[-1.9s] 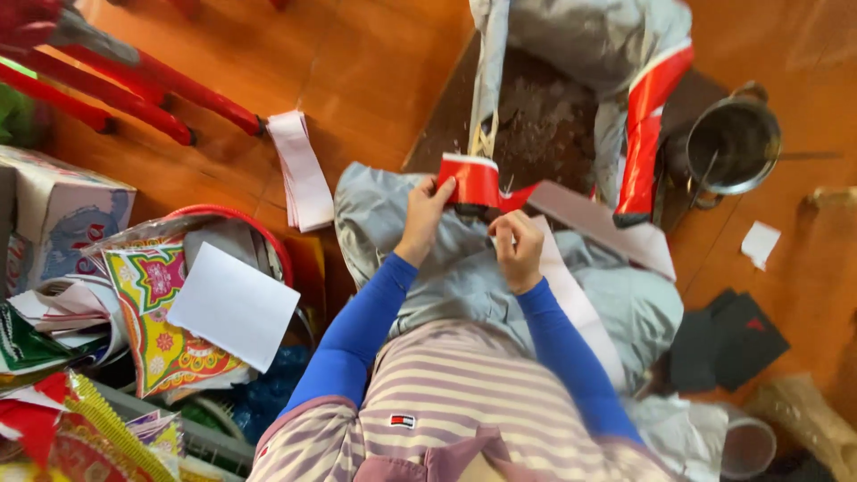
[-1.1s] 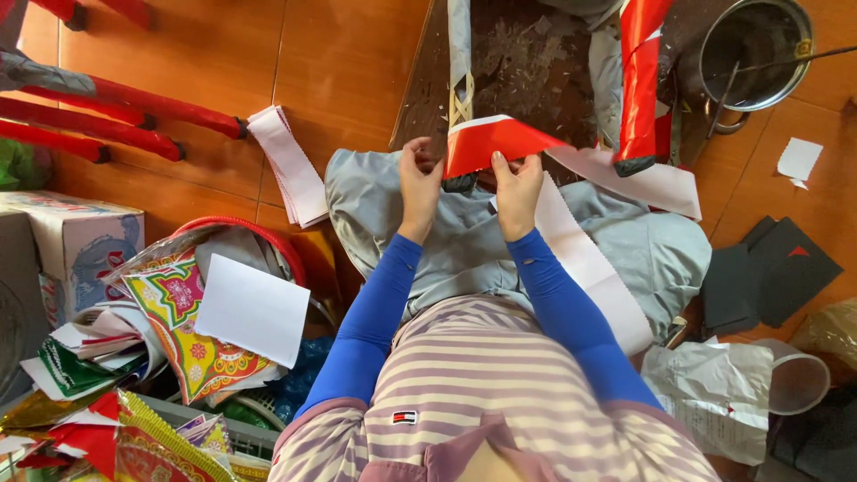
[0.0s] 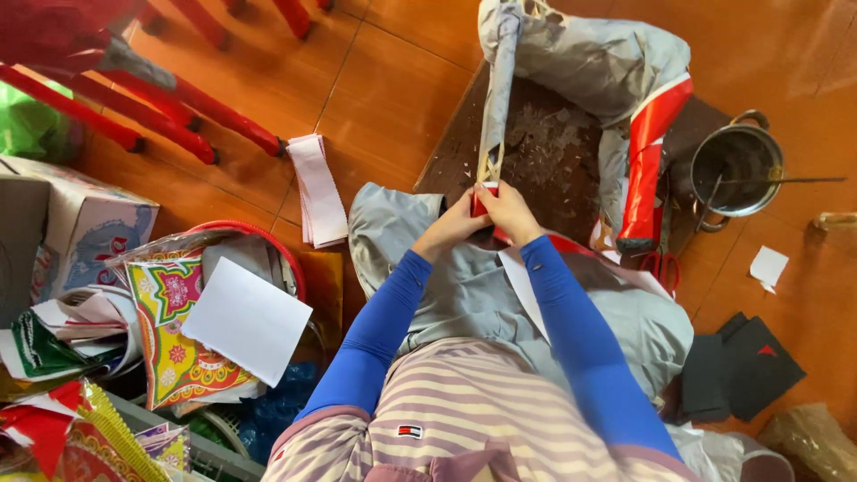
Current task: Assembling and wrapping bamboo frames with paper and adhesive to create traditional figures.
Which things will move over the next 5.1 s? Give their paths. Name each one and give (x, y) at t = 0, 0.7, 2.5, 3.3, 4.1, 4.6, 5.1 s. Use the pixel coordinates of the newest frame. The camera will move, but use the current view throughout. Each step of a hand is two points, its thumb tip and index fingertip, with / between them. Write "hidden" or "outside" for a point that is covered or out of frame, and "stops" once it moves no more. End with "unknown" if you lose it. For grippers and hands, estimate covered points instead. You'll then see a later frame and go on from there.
bamboo horse frame covered in grey paper: (583, 64) (579, 71) (586, 70) (631, 68) (637, 76) (627, 78) (592, 62)
red paper strip with white backing: (489, 204) (480, 211) (594, 162) (554, 190) (551, 182) (501, 107) (502, 177)
left hand: (496, 214)/(487, 187) (446, 197)/(428, 176) (532, 198)/(541, 159) (506, 199)/(499, 182) (508, 206)/(488, 162) (532, 146)/(531, 104) (497, 180)/(487, 162)
right hand: (478, 186)/(483, 190) (483, 178)/(478, 179) (525, 187)/(519, 172) (571, 214)/(552, 219) (490, 172)/(485, 172) (514, 169)/(508, 163) (512, 182)/(501, 187)

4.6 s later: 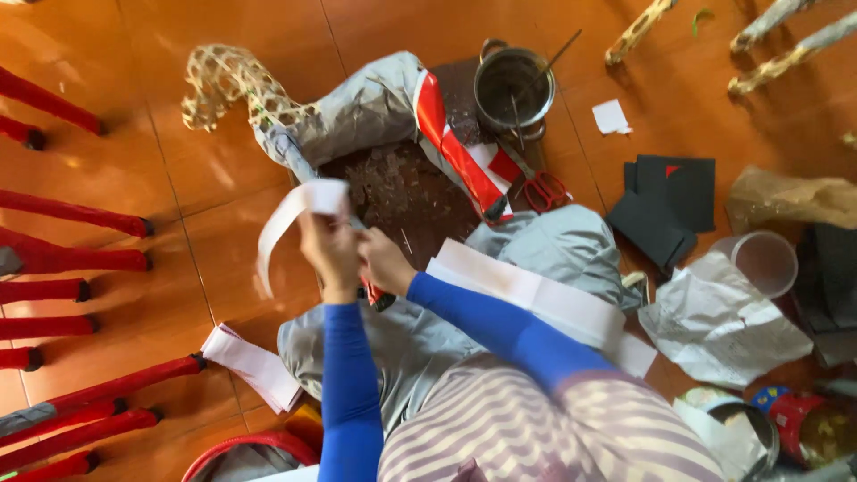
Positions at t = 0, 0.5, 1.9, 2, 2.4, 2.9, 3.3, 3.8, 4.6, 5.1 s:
bamboo horse frame covered in grey paper: (355, 114) (325, 126) (327, 129) (323, 132) (337, 111) (319, 113) (324, 111) (333, 120) (333, 121) (335, 128)
red paper strip with white backing: (297, 208) (360, 239) (301, 252) (272, 243) (349, 178) (334, 208) (332, 243) (293, 232) (345, 241) (335, 236)
left hand: (339, 213)/(304, 192) (355, 246)/(338, 241) (267, 247)/(232, 258) (239, 232)/(197, 239) (333, 210)/(281, 200) (333, 223)/(300, 218) (347, 230)/(306, 213) (264, 210)/(208, 200) (330, 213)/(308, 212) (339, 220)/(279, 206)
right hand: (357, 229)/(352, 227) (373, 234)/(371, 244) (320, 246)/(329, 213) (321, 254)/(319, 212) (346, 209)/(343, 203) (346, 211)/(354, 222) (308, 209)/(315, 219) (307, 218)/(312, 207) (328, 199)/(334, 205) (309, 194)/(310, 203)

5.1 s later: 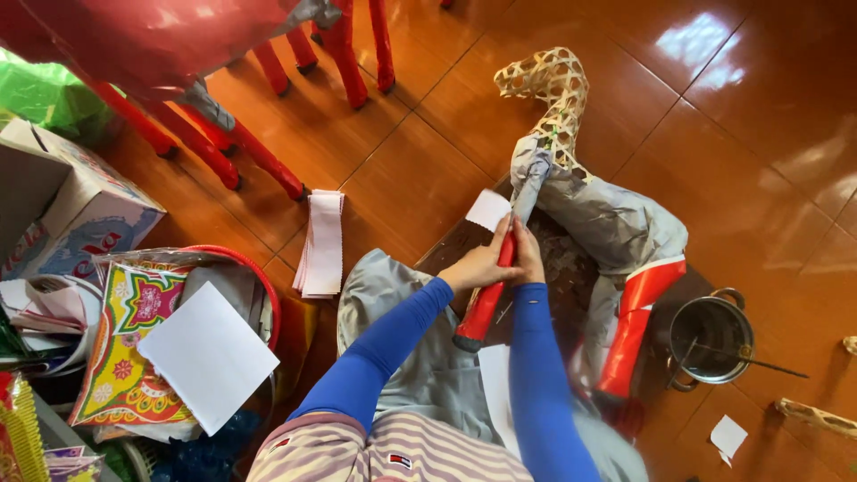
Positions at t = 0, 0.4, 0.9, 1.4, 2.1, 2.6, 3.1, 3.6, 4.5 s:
red paper strip with white backing: (495, 261) (486, 301) (479, 309) (475, 309) (475, 306) (484, 292) (494, 295) (488, 289) (491, 270)
thin glue stick: (683, 359) (683, 359) (689, 361) (710, 361) (661, 349) (650, 350) (528, 266) (619, 286) (701, 391)
left hand: (523, 266)/(505, 206) (521, 226)/(518, 195) (526, 231)/(534, 218) (519, 233)/(529, 216) (520, 236)/(531, 214) (512, 225)/(520, 210) (511, 234)/(524, 210) (500, 245)/(518, 209) (514, 220)/(523, 221)
right hand: (515, 217)/(505, 218) (554, 242)/(566, 227) (665, 392)/(680, 398) (699, 400)/(716, 386) (650, 397)/(641, 391) (653, 374)/(649, 364) (552, 313)/(554, 296) (620, 314)/(621, 297) (513, 243)/(513, 238)

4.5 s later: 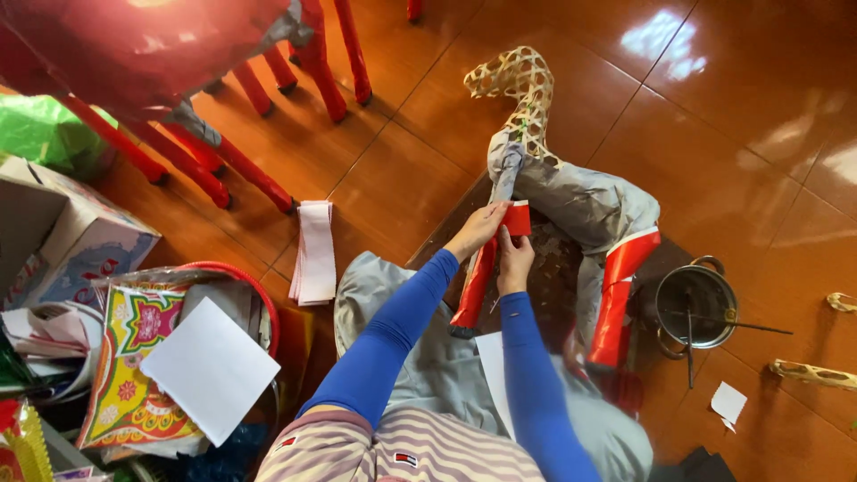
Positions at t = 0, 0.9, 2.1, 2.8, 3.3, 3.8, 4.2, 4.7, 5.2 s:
bamboo horse frame covered in grey paper: (583, 204) (579, 204) (602, 199) (540, 68) (497, 138) stops
red paper strip with white backing: (487, 254) (482, 263) (542, 254) hidden hidden hidden hidden hidden hidden
left hand: (504, 204)/(513, 205) (501, 221)/(489, 216) (469, 307)/(458, 288) (527, 303)/(519, 255) (499, 307)/(502, 300) (476, 379)/(479, 376) (474, 385)/(478, 383) (488, 380)/(492, 377) (479, 382)/(483, 380)
right hand: (506, 227)/(506, 223) (503, 216)/(505, 211) (543, 294)/(530, 278) (563, 337)/(550, 324) (543, 363)/(538, 370) (575, 382)/(579, 374) outside outside outside

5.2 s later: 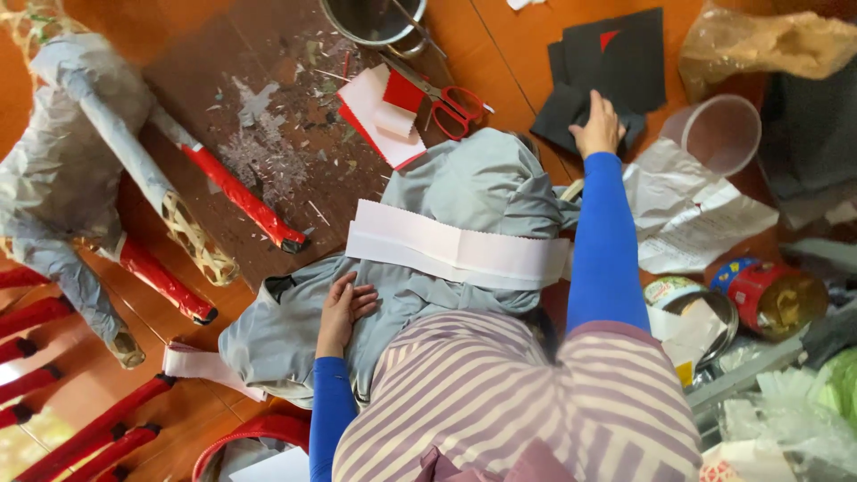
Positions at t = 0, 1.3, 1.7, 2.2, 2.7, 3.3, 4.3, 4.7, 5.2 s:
bamboo horse frame covered in grey paper: (67, 147) (50, 224) (86, 232) (28, 264) outside outside stops
black paper sheet: (578, 120) (318, 258) (322, 314) (341, 275) (305, 277) (298, 277) (301, 266) (310, 262) (140, 357)
bundle of colourful paper snakes: hidden hidden hidden hidden hidden (197, 266) (121, 248) (51, 290) (113, 251)
left hand: (349, 284)/(355, 272) (215, 261)/(221, 247) (276, 278)/(292, 263) (316, 277)/(316, 268) (294, 280)/(288, 271) (283, 286)/(264, 279) (107, 282)/(128, 265) (123, 311)/(88, 315) (260, 292)/(174, 302)
right hand: (570, 126)/(592, 90) (334, 227)/(338, 215) (328, 283)/(318, 272) (353, 237)/(346, 233) (347, 248)/(338, 233) (341, 245)/(335, 234) (344, 233)/(341, 225) (351, 229)/(345, 214) (196, 226)/(174, 204)

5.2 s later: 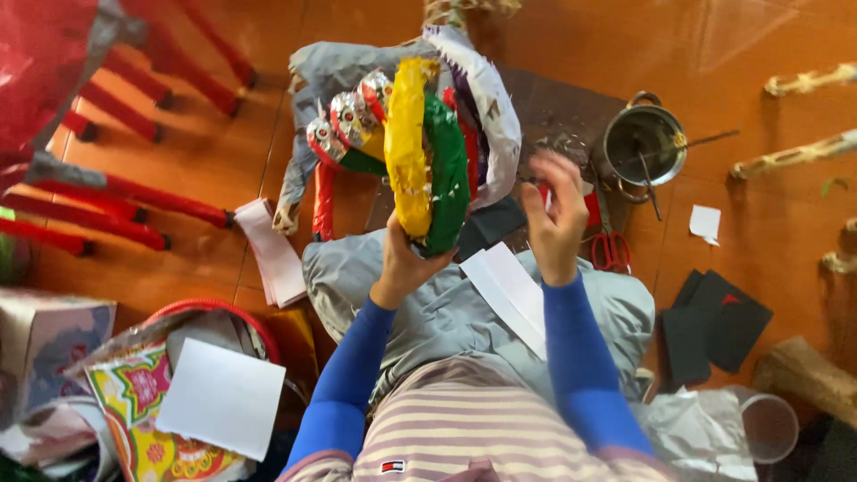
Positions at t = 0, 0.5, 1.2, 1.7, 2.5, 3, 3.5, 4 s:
bundle of colourful paper snakes: (422, 145) (432, 161) (441, 160) (444, 157) (164, 184) (78, 344) (62, 475) outside
left hand: (454, 249)/(408, 203) (460, 263)/(427, 222) (442, 264)/(436, 230) (439, 259)/(445, 221) (271, 246)/(226, 226) (176, 337)/(103, 332) (155, 440)/(93, 439) (96, 448)/(3, 459)
right hand: (526, 186)/(533, 165) (508, 174)/(520, 143) (515, 181)/(528, 146) (522, 177)/(528, 154) (516, 207)/(512, 199) (512, 220)/(505, 215) (537, 229)/(530, 222) (555, 246)/(546, 237)

